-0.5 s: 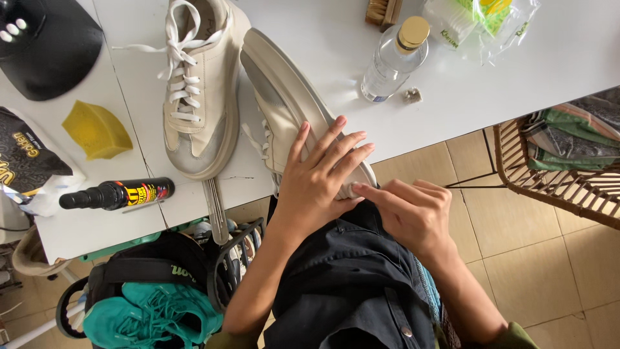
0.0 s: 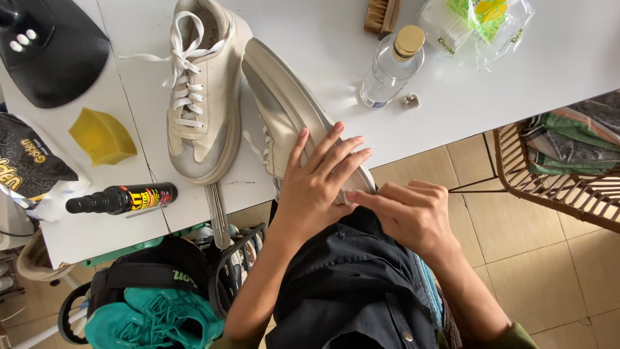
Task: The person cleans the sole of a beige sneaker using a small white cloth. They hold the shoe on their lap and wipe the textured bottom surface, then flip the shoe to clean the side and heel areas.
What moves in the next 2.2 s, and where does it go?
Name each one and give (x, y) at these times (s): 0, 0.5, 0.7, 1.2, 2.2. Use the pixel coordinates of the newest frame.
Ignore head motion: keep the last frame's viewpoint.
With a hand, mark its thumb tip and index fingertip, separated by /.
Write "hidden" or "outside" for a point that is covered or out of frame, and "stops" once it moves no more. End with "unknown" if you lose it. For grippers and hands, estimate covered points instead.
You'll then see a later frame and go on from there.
beige sneaker: (295, 122) (293, 125) (293, 127) (295, 124) (277, 140)
left hand: (361, 188)/(368, 150) (362, 197)/(367, 150) (370, 203)/(366, 150) (374, 200)/(363, 155) (346, 248)/(318, 193)
right hand: (372, 187)/(350, 197) (362, 185)/(347, 188) (385, 191)/(353, 206) (388, 186)/(355, 202) (343, 184)/(336, 182)

